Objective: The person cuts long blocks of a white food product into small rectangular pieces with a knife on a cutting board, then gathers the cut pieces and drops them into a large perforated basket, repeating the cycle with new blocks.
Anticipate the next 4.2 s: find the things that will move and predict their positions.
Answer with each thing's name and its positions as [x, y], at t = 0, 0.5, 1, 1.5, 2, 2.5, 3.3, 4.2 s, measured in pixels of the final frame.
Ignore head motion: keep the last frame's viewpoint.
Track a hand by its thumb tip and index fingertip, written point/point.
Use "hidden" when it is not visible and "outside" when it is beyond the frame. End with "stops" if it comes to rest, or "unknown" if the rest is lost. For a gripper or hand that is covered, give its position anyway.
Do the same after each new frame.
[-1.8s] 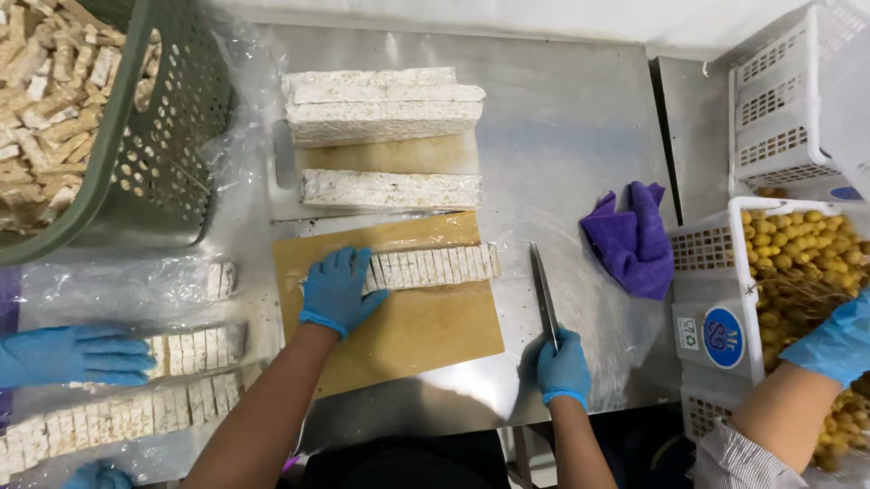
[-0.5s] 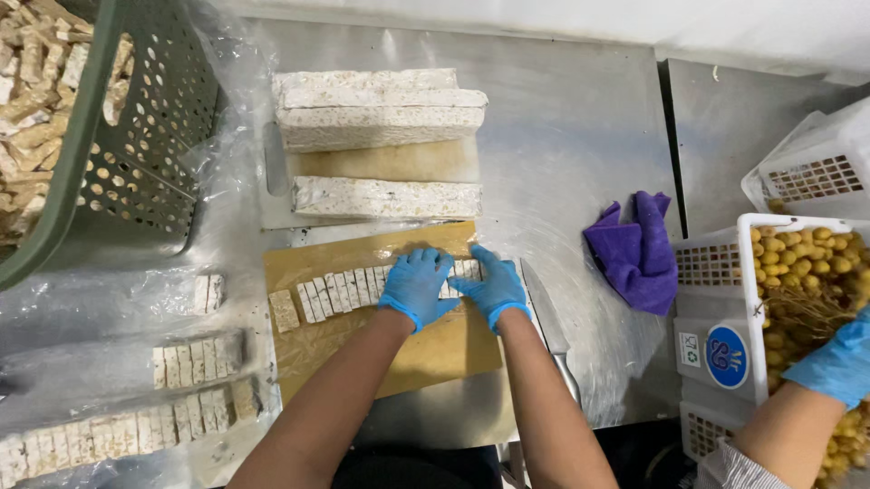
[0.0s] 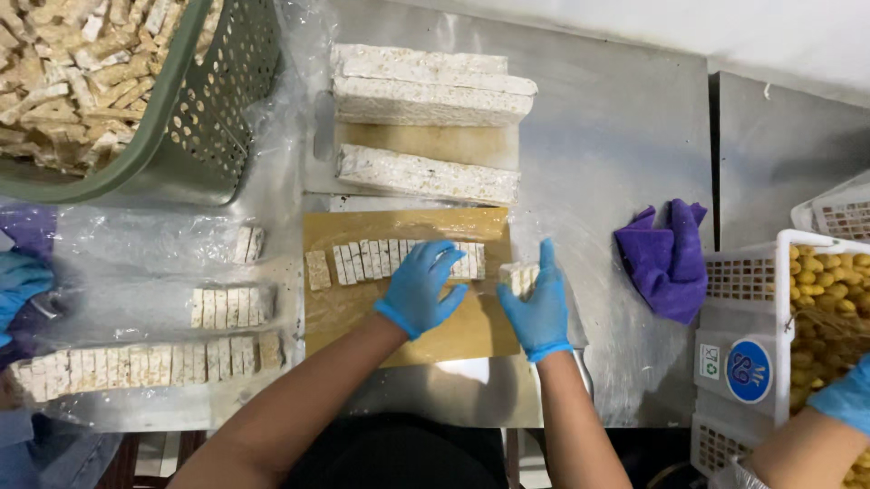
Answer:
steel kitchen knife: [578, 333] [578, 333] [578, 333] [578, 333] [578, 333] [578, 333] [573, 327] [460, 292]
small stack of tempeh slices: [518, 278] [423, 329] [424, 319] [434, 318] [439, 302] [439, 319] stops
left hand: [464, 291]/[462, 258] [419, 295]/[455, 304] [424, 321]/[418, 279] [444, 339]/[428, 285] [444, 307]/[433, 304] [438, 307]/[431, 309] [445, 313]/[430, 314] [442, 321]/[435, 294]
right hand: [497, 289]/[544, 245] [420, 348]/[440, 294] [427, 343]/[434, 294] [427, 336]/[448, 289] [443, 332]/[448, 300] [447, 348]/[445, 316] [562, 367]/[575, 360] [453, 336]/[454, 333]

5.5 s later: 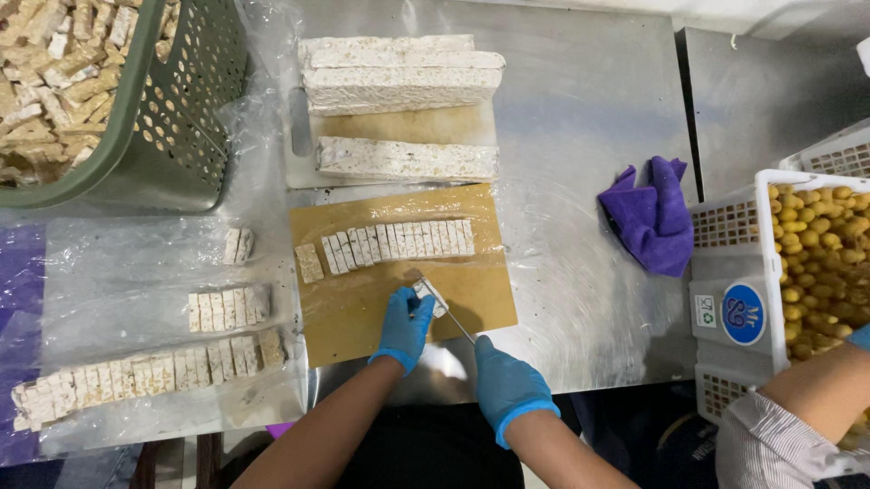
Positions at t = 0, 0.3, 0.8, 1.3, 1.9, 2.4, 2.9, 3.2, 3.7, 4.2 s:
small stack of tempeh slices: [430, 297] [430, 296] [432, 295] [439, 287] [441, 287] [442, 282] stops
left hand: [433, 296]/[422, 293] [435, 294]/[423, 291] [436, 293]/[421, 293] [436, 294]/[422, 294] [436, 295]/[425, 295] [440, 289]/[426, 291] [425, 293]/[442, 276] [419, 293]/[420, 292] stops
right hand: [492, 369]/[489, 355] [487, 358]/[484, 345] [468, 342]/[470, 335] [488, 358]/[486, 345] [500, 368]/[493, 354] [500, 343]/[499, 335] [498, 350]/[496, 339] [490, 352]/[488, 339] [479, 346]/[480, 335] [472, 346]/[471, 333]

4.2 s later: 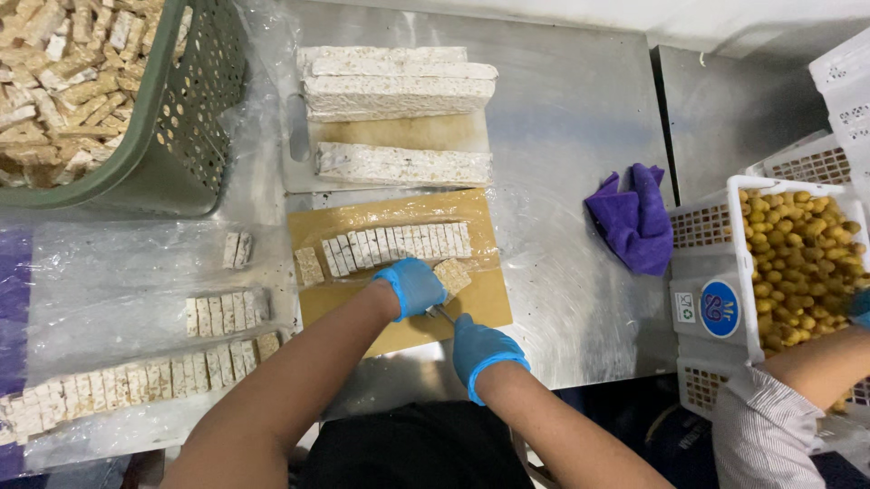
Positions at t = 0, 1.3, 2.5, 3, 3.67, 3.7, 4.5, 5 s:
steel kitchen knife: [446, 316] [441, 318] [494, 364] [499, 367] [508, 362] [508, 360] [438, 345] [429, 344]
small stack of tempeh slices: [455, 240] [455, 240] hidden hidden [426, 220] [420, 233] [394, 323] [394, 320]
left hand: [420, 301]/[421, 299] [416, 310]/[418, 303] [460, 267]/[484, 240] [439, 252]/[453, 248] [433, 244]/[428, 206] [426, 250]/[418, 212] [387, 343]/[356, 312] [398, 318]/[380, 330]
right hand: [471, 346]/[469, 334] [437, 353]/[453, 332] [525, 404]/[512, 375] [524, 406]/[513, 373] [528, 407]/[529, 387] [527, 407]/[529, 386] [467, 391]/[473, 377] [465, 387]/[468, 377]

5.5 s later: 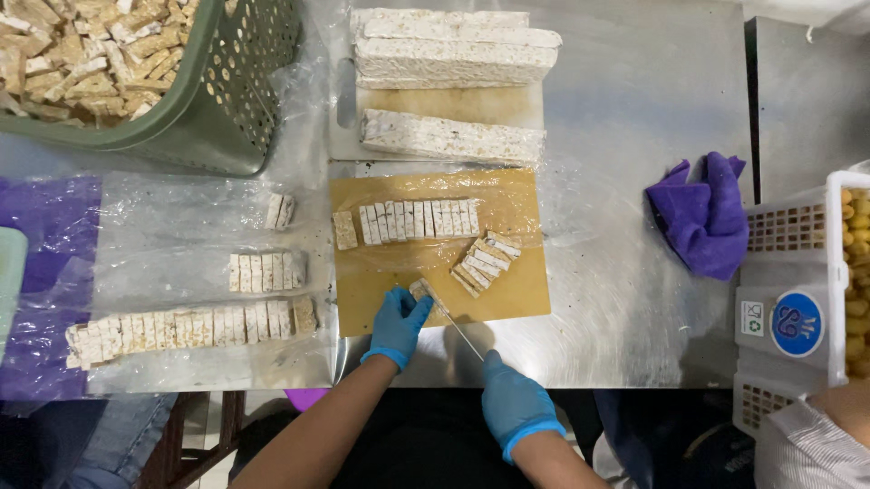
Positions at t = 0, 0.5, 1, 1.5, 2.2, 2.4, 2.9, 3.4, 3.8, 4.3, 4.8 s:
steel kitchen knife: [459, 330] [452, 320] [449, 300] [451, 318] [440, 308] [436, 302] [481, 280] [518, 282] [526, 287] [451, 335] [470, 301]
small stack of tempeh slices: [424, 297] [430, 296] [433, 291] [435, 287] [434, 287] [434, 281] [469, 267] [457, 261] stops
small stack of tempeh slices: [458, 217] [458, 217] [458, 217] [458, 217] [458, 217] [458, 217] [458, 217] [431, 224] [406, 230] [371, 239] [420, 286]
left hand: [430, 299]/[412, 307] [431, 298]/[414, 304] [428, 294]/[417, 300] [430, 292]/[421, 291] [428, 292]/[416, 290] [426, 288]/[413, 288] [462, 252]/[445, 257] [451, 232]/[490, 197] [460, 227]/[476, 202] [389, 257]/[368, 213] [430, 309]/[428, 269]
right hand: [496, 384]/[495, 362] [479, 356]/[477, 338] [485, 355]/[491, 344] [491, 368]/[489, 342] [468, 341]/[468, 330] [460, 338]/[462, 325] [496, 316]/[495, 308] [521, 319]/[518, 299] [527, 328]/[522, 322] [481, 368]/[482, 360] [494, 340]/[500, 332]

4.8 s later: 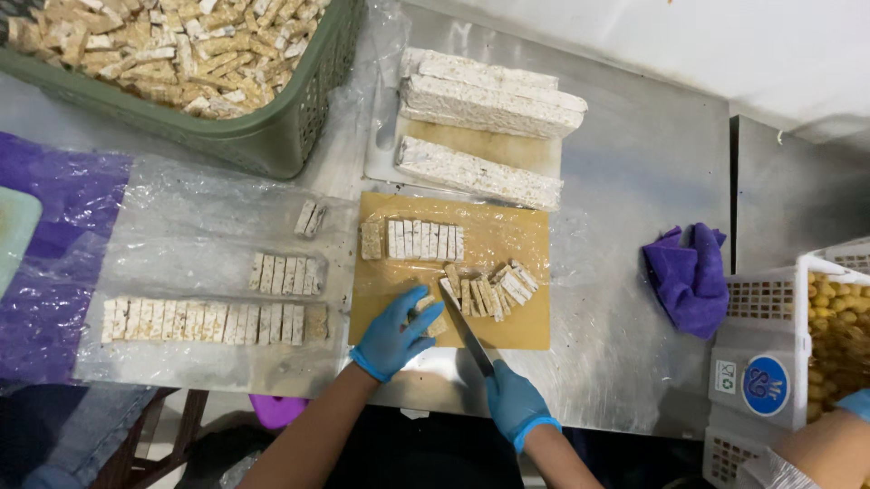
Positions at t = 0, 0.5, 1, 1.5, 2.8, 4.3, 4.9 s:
steel kitchen knife: [469, 337] [446, 337] [454, 327] [447, 337] [429, 316] [428, 307] [500, 303]
small stack of tempeh slices: [431, 316] [420, 319] [426, 315] [424, 313] [427, 306] [434, 294] [460, 275]
left hand: [435, 340]/[441, 301] [415, 324]/[399, 296] [426, 318]/[399, 296] [427, 305]/[412, 314] [423, 306]/[410, 308] [429, 300]/[415, 297] [436, 240]/[423, 237]
right hand: [490, 378]/[495, 371] [466, 385]/[473, 376] [472, 370]/[477, 362] [478, 385]/[475, 373] [454, 352]/[454, 348] [449, 345]/[454, 333] [504, 338]/[512, 325]

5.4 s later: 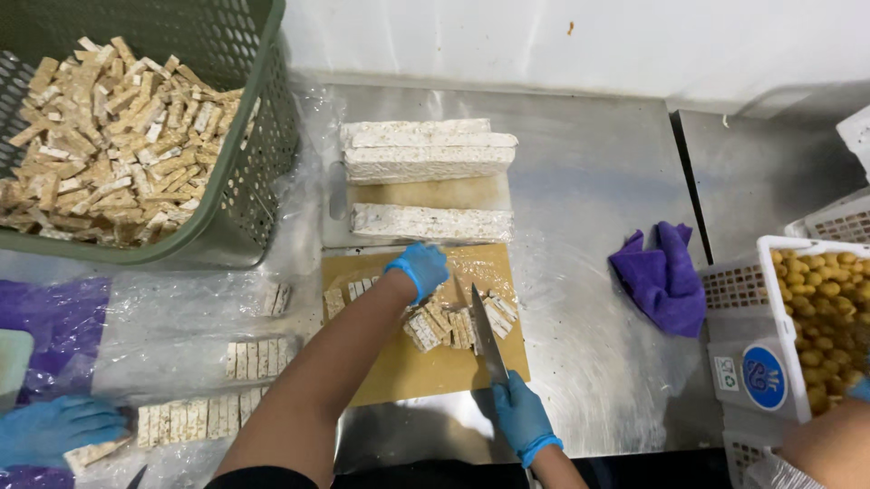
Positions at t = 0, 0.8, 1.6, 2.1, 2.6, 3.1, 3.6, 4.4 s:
steel kitchen knife: [489, 345] [490, 351] [479, 356] [464, 356] [429, 374] [432, 369] [428, 382] [427, 353]
left hand: [436, 277]/[437, 276] [417, 302]/[428, 294] [403, 382]/[399, 360] [414, 369]/[378, 320] [412, 385]/[361, 339] [364, 364]/[345, 343] [384, 361]/[358, 334] [386, 351]/[371, 350]
right hand: [495, 387]/[498, 377] [497, 395]/[504, 382] [491, 403]/[492, 392] [478, 402]/[476, 393] [456, 412]/[460, 403] [458, 412]/[461, 392] [442, 412]/[445, 393] [450, 401]/[454, 383]

